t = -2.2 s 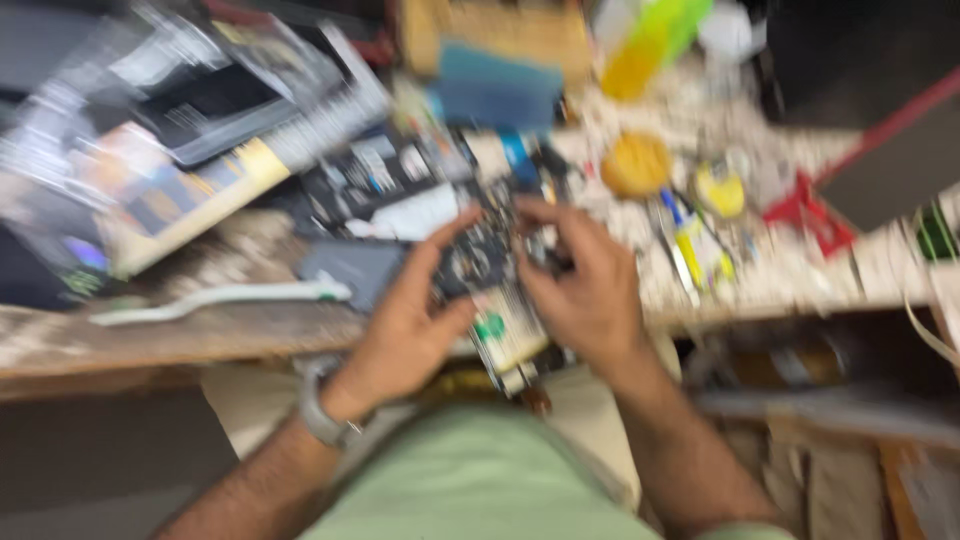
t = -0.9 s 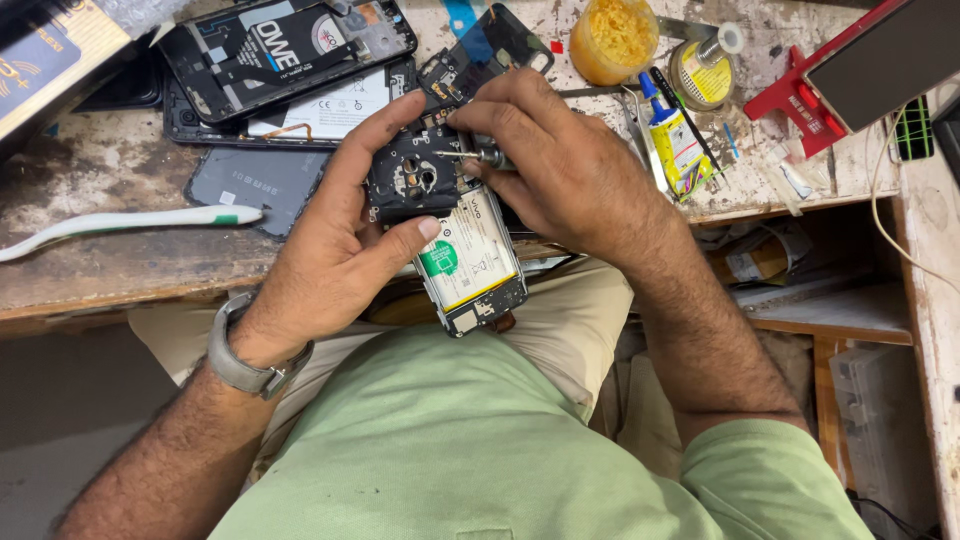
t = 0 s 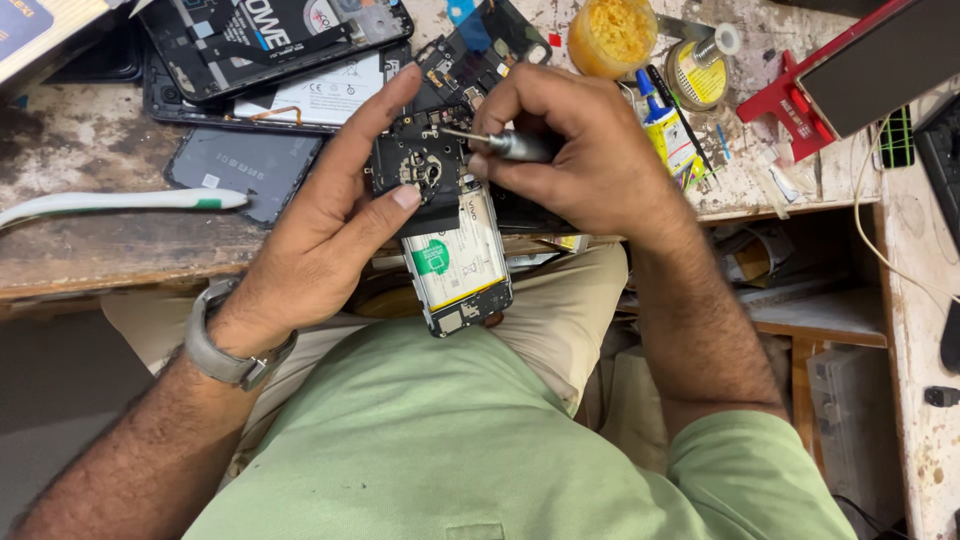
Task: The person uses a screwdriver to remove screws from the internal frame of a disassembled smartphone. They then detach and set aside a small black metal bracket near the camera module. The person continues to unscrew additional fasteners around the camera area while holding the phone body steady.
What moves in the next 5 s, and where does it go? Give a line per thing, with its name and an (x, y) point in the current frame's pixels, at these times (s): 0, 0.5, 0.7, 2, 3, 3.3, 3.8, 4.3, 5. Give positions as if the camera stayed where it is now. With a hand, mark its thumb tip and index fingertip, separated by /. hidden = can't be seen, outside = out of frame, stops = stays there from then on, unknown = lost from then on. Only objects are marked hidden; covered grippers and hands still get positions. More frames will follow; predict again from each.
opened smartphone with white battery: (442, 228) (440, 226) (442, 224) (418, 244) (417, 254) (412, 254) (412, 254) (411, 254) (404, 255)
silver precision screwdriver: (514, 145) (587, 139) (569, 178) (537, 203) (508, 179) (512, 187) (518, 164) (497, 161) (501, 189)
left hand: (409, 196)/(407, 81) (426, 190)/(410, 73) (427, 192)/(411, 85) (428, 182)/(440, 131) (434, 193)/(448, 145) (427, 189)/(443, 138) (429, 190)/(442, 139) (430, 194)/(437, 141) (421, 189)/(434, 131)
right hand: (479, 167)/(501, 137) (537, 154)/(554, 134) (520, 185)/(504, 140) (525, 207)/(503, 139) (481, 179)/(477, 145) (470, 182)/(478, 144) (471, 173)/(478, 137) (476, 176)/(449, 136) (450, 178)/(446, 125)

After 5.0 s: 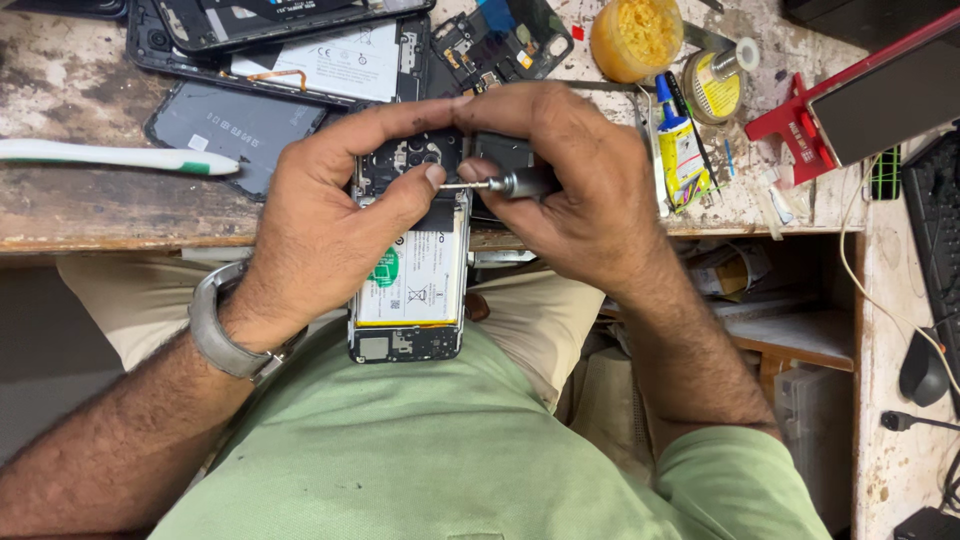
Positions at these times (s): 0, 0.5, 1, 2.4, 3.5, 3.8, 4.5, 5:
opened smartphone with white battery: (410, 243) (413, 236) (412, 230) (410, 235) (423, 226) stops
silver precision screwdriver: (521, 183) (511, 148) (516, 135) (540, 114) (600, 172) (591, 169) (546, 164) (536, 166)
left hand: (432, 174)/(452, 114) (435, 186)/(452, 122) (433, 187)/(450, 118) (428, 168)/(451, 135) (438, 163)/(461, 125) (444, 158)/(469, 122) (459, 156)/(467, 130) (454, 154)/(463, 137)
right hand: (466, 166)/(473, 108) (467, 168)/(485, 87) (461, 163)/(486, 97) (519, 117)/(522, 70) (600, 176)/(602, 163) (598, 173)/(600, 159) (557, 188)/(570, 175) (550, 192)/(559, 174)

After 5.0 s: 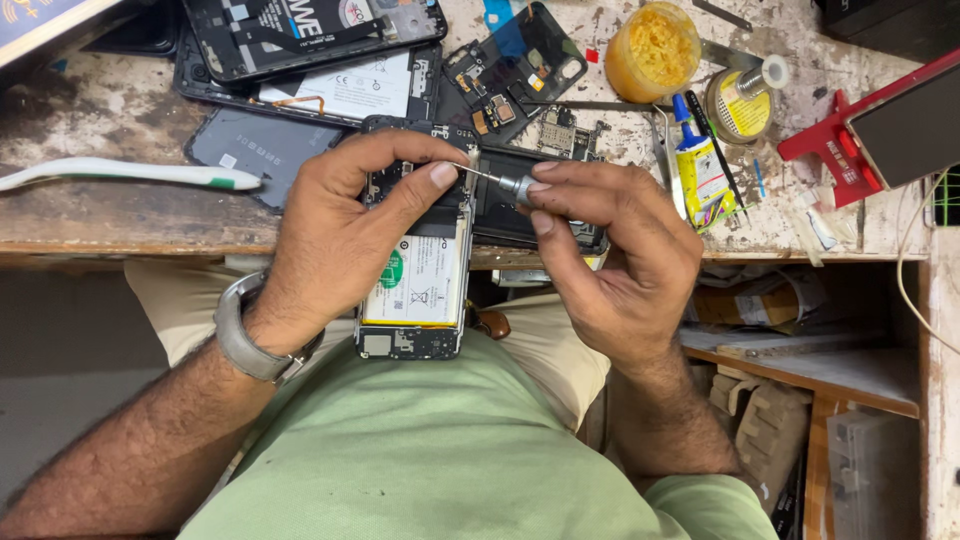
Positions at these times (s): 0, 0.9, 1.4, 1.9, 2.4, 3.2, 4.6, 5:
opened smartphone with white battery: (415, 243) (419, 245) (418, 247) (418, 246) (418, 244) (414, 248) (436, 201) (420, 185)
silver precision screwdriver: (525, 187) (538, 162) (525, 160) (521, 145) (522, 134) (492, 152) (503, 259) (619, 224)
left hand: (446, 175)/(458, 159) (441, 190)/(459, 149) (442, 192)/(462, 151) (444, 189)/(465, 154) (436, 195)/(461, 171) (434, 189)/(455, 168) (437, 186)/(429, 96) (417, 184)/(413, 87)
right hand: (541, 214)/(546, 196) (564, 186)/(552, 170) (552, 192)/(534, 174) (520, 162)/(550, 127) (520, 162)/(554, 106) (500, 172)/(486, 105) (485, 274)/(487, 228) (611, 223)/(628, 217)

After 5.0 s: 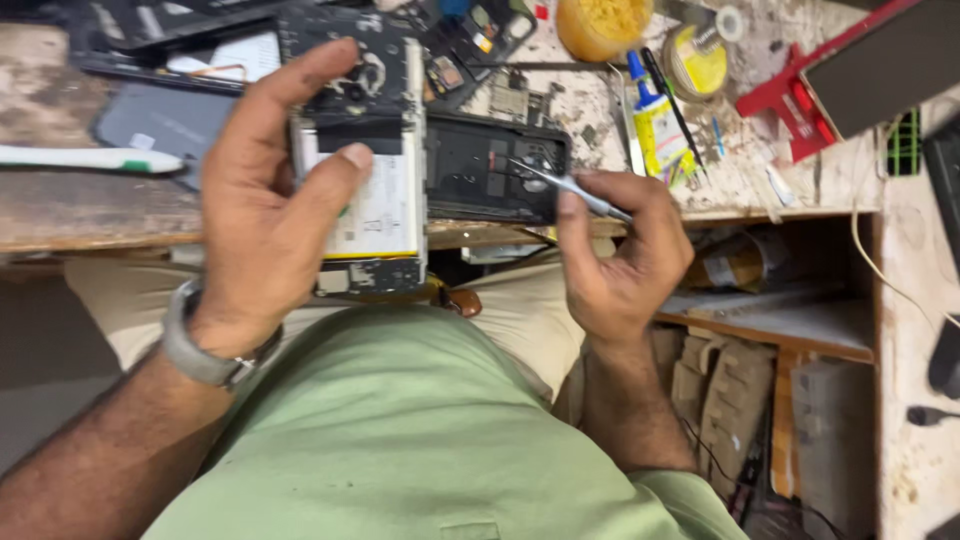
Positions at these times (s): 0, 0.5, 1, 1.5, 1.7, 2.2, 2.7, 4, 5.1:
opened smartphone with white battery: (360, 158) (364, 158) (371, 158) (374, 160) (376, 161) (377, 164) (379, 162) (369, 169) (353, 161)
silver precision screwdriver: (578, 191) (542, 184) (499, 172) (486, 177) (485, 177) (513, 150) (493, 143) (474, 125) (532, 113)
left hand: (358, 156)/(341, 47) (375, 154)/(382, 98) (399, 160)/(402, 129) (400, 153)/(407, 134) (398, 152)/(408, 136) (392, 155)/(407, 111) (387, 158)/(409, 104) (377, 163)/(396, 111) (357, 155)/(370, 100)
right hand: (569, 190)/(586, 183) (539, 184)/(554, 178) (503, 193)/(529, 187) (486, 197)/(511, 191) (484, 196)/(508, 190) (515, 175)/(530, 162) (507, 168)/(506, 153) (465, 141)/(517, 111) (503, 114)/(518, 87)

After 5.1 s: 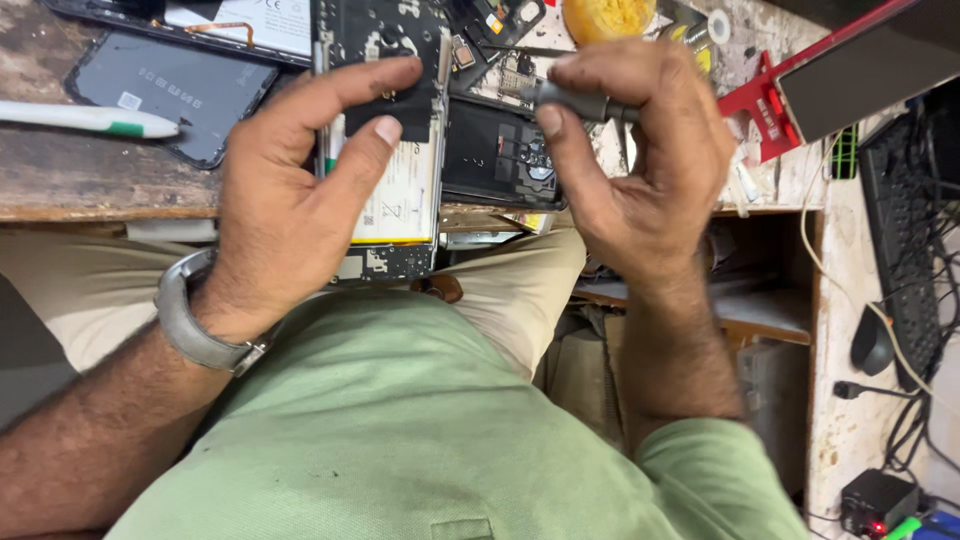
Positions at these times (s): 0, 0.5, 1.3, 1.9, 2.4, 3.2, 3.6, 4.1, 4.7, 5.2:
opened smartphone with white battery: (382, 138) (381, 138) (397, 139) (399, 139) (395, 137) (414, 140) (412, 141) (412, 143) (415, 145) (394, 158)
silver precision screwdriver: (570, 102) (539, 124) (507, 142) (507, 145) (527, 141) (460, 125) (433, 115) (429, 121) (427, 127) (409, 120)
left hand: (387, 133)/(405, 76) (396, 119)/(415, 87) (426, 137)/(433, 112) (423, 135)/(431, 113) (407, 116)/outside (409, 108)/outside (413, 111)/outside (409, 117)/outside (401, 114)/outside (383, 128)/(353, 4)
right hand: (539, 101)/(561, 75) (517, 125)/(535, 104) (509, 159)/(546, 150) (508, 163)/(541, 151) (524, 159)/(566, 156) (471, 136)/(494, 128) (452, 132)/(467, 121) (426, 142)/(447, 81) (429, 149)/(472, 121) (421, 171)/(441, 110)

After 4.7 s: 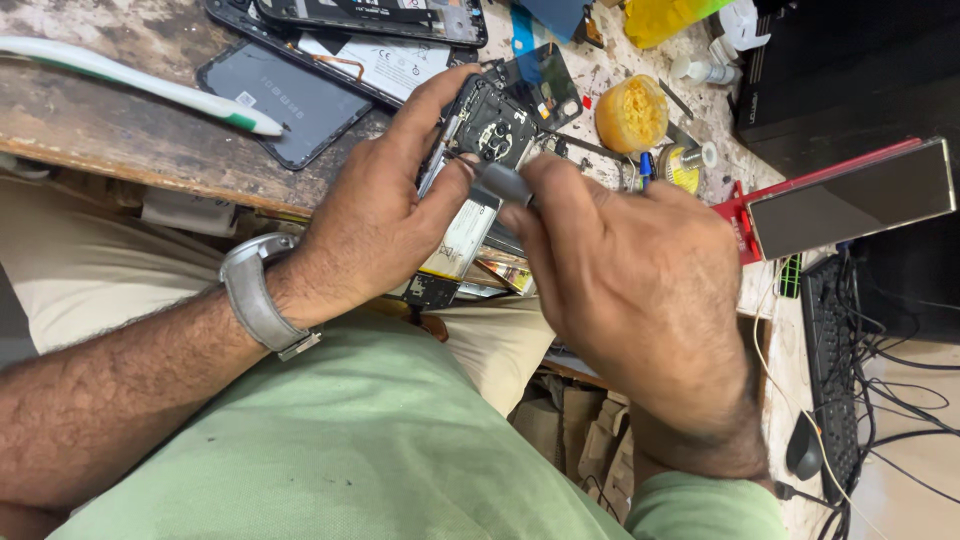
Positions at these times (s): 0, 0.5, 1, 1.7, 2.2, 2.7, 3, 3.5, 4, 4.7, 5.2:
opened smartphone with white battery: (468, 195) (448, 202) (439, 207) (421, 207) (434, 206) (436, 207) (441, 182) (445, 188) (453, 189) stops
silver precision screwdriver: (504, 183) (491, 175) hidden hidden hidden hidden (660, 203) (568, 252) (588, 240) (577, 217) (567, 220)
left hand: (463, 167)/(463, 63) (444, 175)/(450, 75) (439, 177)/(437, 85) (419, 178)/(411, 84) (425, 167)/(424, 80) (428, 173)/(433, 79) (431, 153)/(424, 52) (435, 163)/(461, 110) (473, 180)/(484, 157) (477, 188)/(493, 165) (480, 183)/(488, 171)
right hand: (501, 201)/(542, 186) (488, 217)/(519, 172) (482, 229)/(477, 160) (461, 216)/(478, 155) (487, 209)/(486, 154) (512, 201)/(520, 163) (648, 195)/(692, 182) (551, 249)/(587, 237) (577, 241)/(624, 240) (569, 222)/(618, 223) (560, 225)/(611, 226)

